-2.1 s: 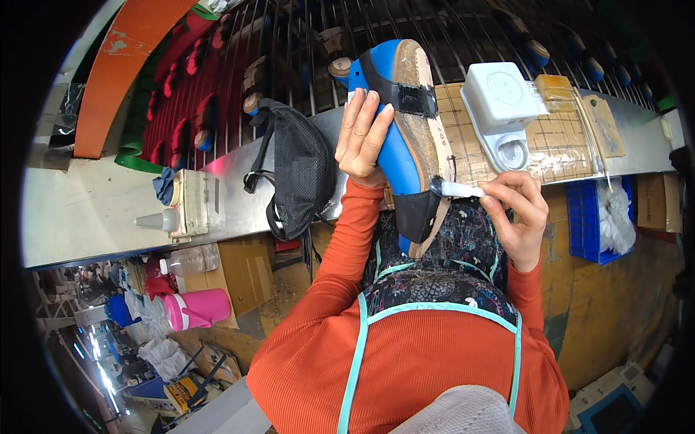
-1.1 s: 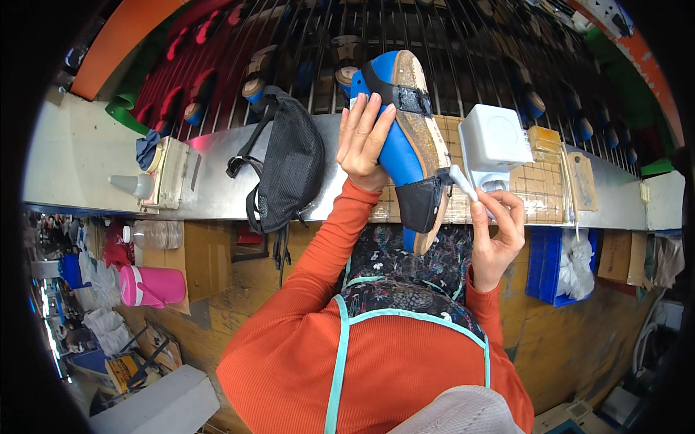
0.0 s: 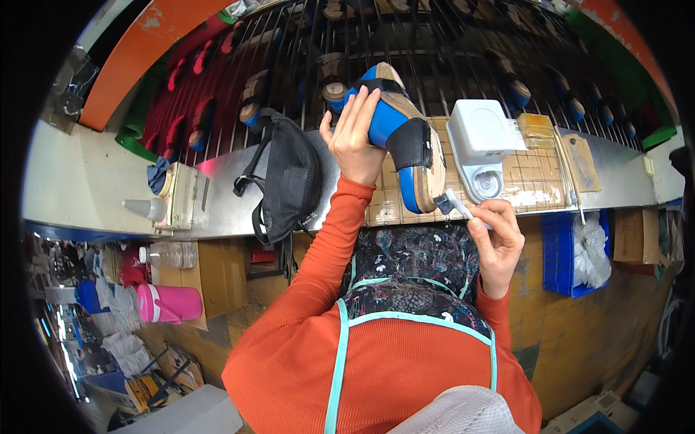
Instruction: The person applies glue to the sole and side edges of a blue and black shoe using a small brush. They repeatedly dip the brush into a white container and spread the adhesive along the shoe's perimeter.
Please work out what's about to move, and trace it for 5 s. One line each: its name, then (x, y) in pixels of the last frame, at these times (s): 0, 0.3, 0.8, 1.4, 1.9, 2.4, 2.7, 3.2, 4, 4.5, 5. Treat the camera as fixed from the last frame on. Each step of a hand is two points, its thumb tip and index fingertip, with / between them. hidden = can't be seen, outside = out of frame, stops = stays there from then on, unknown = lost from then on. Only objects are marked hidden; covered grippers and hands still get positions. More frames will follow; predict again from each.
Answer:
black-strapped sandal on blue last: (400, 132) (399, 134) (394, 131) (429, 142) (449, 160) (451, 209) (449, 218) (428, 219) (350, 183) (414, 186) (421, 196)
small white glue brush: (460, 207) (459, 192) (456, 183) (474, 173) (478, 151) (474, 188) (474, 194) (472, 208) (508, 201) (483, 183) (446, 164)
left hand: (386, 126)/(379, 91) (384, 130)/(380, 96) (376, 130)/(372, 95) (416, 151)/(408, 115) (440, 215)/(438, 173) (440, 264)/(459, 229) (438, 271)/(461, 241) (416, 269)/(445, 223) (332, 161)/(394, 155) (383, 152)/(418, 149) (400, 175)/(423, 184)
right hand: (468, 220)/(471, 206) (468, 209)/(470, 197) (463, 198)/(469, 184) (477, 185)/(481, 171) (485, 161)/(484, 145) (476, 194)/(477, 180) (481, 196)/(479, 184) (481, 208)/(481, 200) (516, 202)/(517, 206) (494, 195)/(499, 185) (459, 178)/(459, 164)

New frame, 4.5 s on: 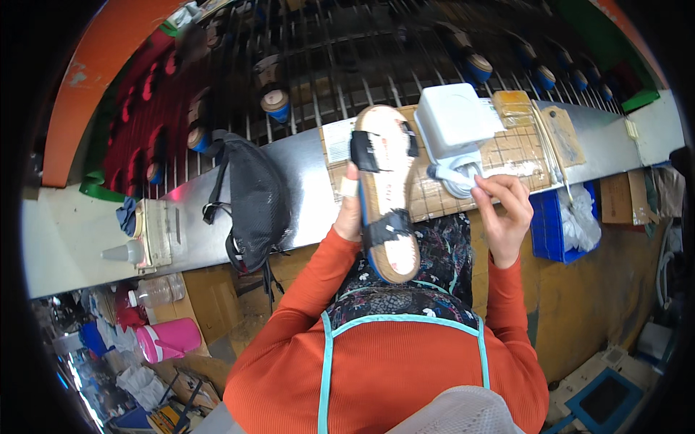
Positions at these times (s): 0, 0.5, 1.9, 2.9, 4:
black-strapped sandal on blue last: (386, 192) (394, 203) (383, 199) (376, 184) (359, 189)
small white glue brush: (460, 179) (418, 166) (411, 194) (410, 204) (422, 232)
left hand: (346, 163)/(385, 149) (367, 186)/(395, 186) (343, 165)/(388, 158) (343, 149)/(372, 140) (325, 153)/(353, 152)
right hand: (474, 190)/(478, 180) (434, 180)/(432, 165) (428, 205)/(427, 192) (426, 211)/(423, 198) (437, 236)/(432, 225)

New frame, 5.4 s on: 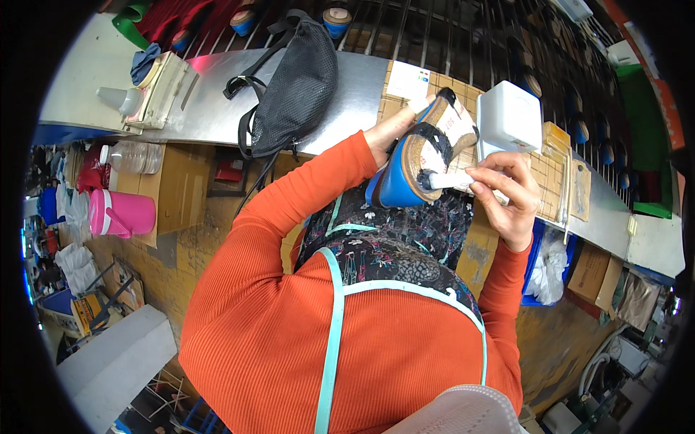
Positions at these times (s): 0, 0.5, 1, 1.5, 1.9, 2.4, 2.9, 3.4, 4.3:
black-strapped sandal on blue last: (421, 152) (415, 194) (423, 222) (424, 229) (425, 145) (432, 116) (413, 111) (410, 49) (431, 25)
small white glue brush: (453, 179) (430, 181) (427, 192) (436, 195) (471, 129) (454, 137) (451, 140) (473, 168) (550, 179)
left hand: (432, 98)/(455, 118) (429, 157)/(456, 205) (421, 189)/(450, 185) (428, 203)/(443, 186) (406, 83)/(453, 108) (403, 79)/(445, 96) (378, 63)/(426, 83) (385, 37)/(431, 58) (425, 58)/(440, 61)
right hand: (468, 185)/(470, 169) (452, 175)/(447, 161) (450, 183)/(441, 173) (461, 184)/(450, 176) (501, 148)/(499, 131) (472, 158)/(478, 144) (461, 161)/(471, 146) (473, 174)/(471, 167) (541, 186)/(523, 199)

